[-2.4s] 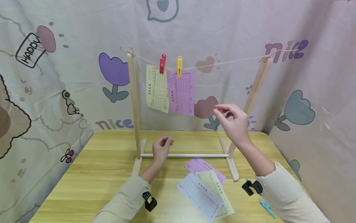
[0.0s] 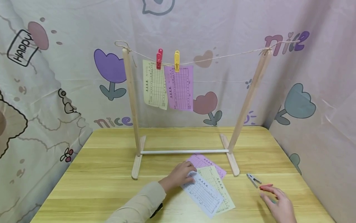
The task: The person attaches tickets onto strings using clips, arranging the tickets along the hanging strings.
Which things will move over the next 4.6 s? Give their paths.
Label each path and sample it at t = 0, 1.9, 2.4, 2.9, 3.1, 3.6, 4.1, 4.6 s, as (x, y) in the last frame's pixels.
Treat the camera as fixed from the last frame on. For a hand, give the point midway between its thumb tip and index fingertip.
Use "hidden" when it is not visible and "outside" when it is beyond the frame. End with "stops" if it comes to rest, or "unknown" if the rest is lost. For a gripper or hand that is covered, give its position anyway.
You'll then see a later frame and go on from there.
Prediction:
white ticket: (202, 194) (202, 193) (202, 193) (199, 191) (198, 191) (195, 193) (192, 194) (191, 194)
light blue clip: hidden hidden hidden hidden (267, 195) (262, 189) (258, 183) (254, 179)
left hand: (193, 178) (193, 179) (192, 180) (190, 180) (187, 180) (181, 180) (181, 184) (179, 185)

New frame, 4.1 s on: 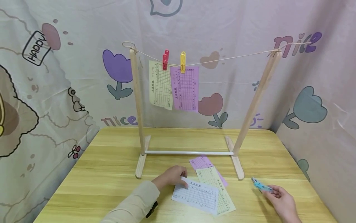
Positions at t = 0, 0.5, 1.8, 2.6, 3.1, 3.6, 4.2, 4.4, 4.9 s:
white ticket: (195, 195) (194, 196) (187, 190) (197, 169) (205, 156) (207, 142) (209, 126) (207, 121) (202, 111)
light blue clip: (263, 187) (259, 183) (257, 171) (254, 149) (253, 131) (245, 110) (244, 88) (242, 80) (236, 62)
left hand: (184, 185) (182, 186) (175, 180) (178, 168) (185, 159) (188, 150) (190, 136) (190, 131) (187, 122)
right hand: (265, 190) (260, 183) (259, 170) (258, 149) (256, 129) (249, 107) (248, 83) (247, 75) (239, 56)

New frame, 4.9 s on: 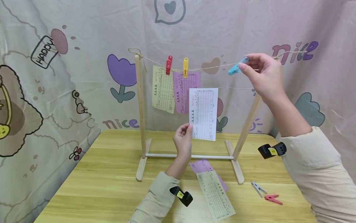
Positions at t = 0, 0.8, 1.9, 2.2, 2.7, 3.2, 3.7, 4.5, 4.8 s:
white ticket: (203, 114) (204, 102) (204, 98) (204, 97) (202, 97) (202, 98) (206, 94) stops
light blue clip: (236, 68) (218, 56) (207, 66) (206, 68) stops
left hand: (188, 125) (190, 114) (189, 110) (189, 110) (188, 109) (187, 110) (185, 114) (184, 128) (189, 135)
right hand: (239, 62) (219, 48) (204, 56) (202, 59) (200, 60) (200, 58) (200, 58) (217, 64) (223, 82)

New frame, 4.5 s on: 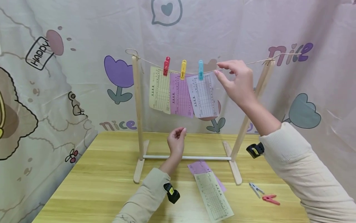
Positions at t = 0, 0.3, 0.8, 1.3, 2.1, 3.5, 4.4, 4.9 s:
left hand: (181, 129) (186, 136) (197, 156) (199, 167) (211, 189) (211, 196) stops
right hand: (214, 66) (220, 83) (236, 116) (246, 145) (263, 182) (274, 195) stops

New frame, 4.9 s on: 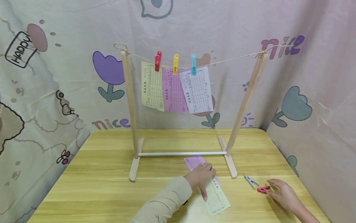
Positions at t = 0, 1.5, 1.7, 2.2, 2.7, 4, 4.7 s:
pale yellow ticket: (212, 191) (204, 191) (205, 192) (207, 195) (208, 198) (197, 192) (206, 181)
red clip: (264, 190) (264, 190) (264, 189) (265, 190) (265, 186) (258, 173) (255, 164)
left hand: (208, 191) (207, 195) (208, 197) (211, 197) (210, 194) (198, 183) (198, 172)
right hand: (267, 190) (265, 193) (265, 193) (267, 193) (268, 191) (260, 175) (257, 164)

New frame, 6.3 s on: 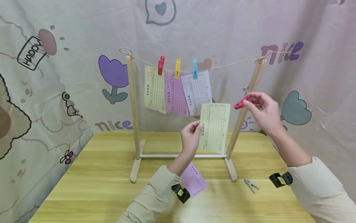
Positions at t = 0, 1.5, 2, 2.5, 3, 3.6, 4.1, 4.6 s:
pale yellow ticket: (214, 128) (218, 97) (219, 97) (218, 96) (217, 96) (217, 96) stops
red clip: (242, 103) (228, 59) (224, 58) (222, 58) (220, 62) (218, 66) stops
left hand: (199, 123) (204, 93) (205, 93) (204, 92) (203, 93) (203, 91) (202, 91) (201, 98)
right hand: (244, 99) (230, 52) (223, 49) (220, 48) (217, 52) (214, 57) stops

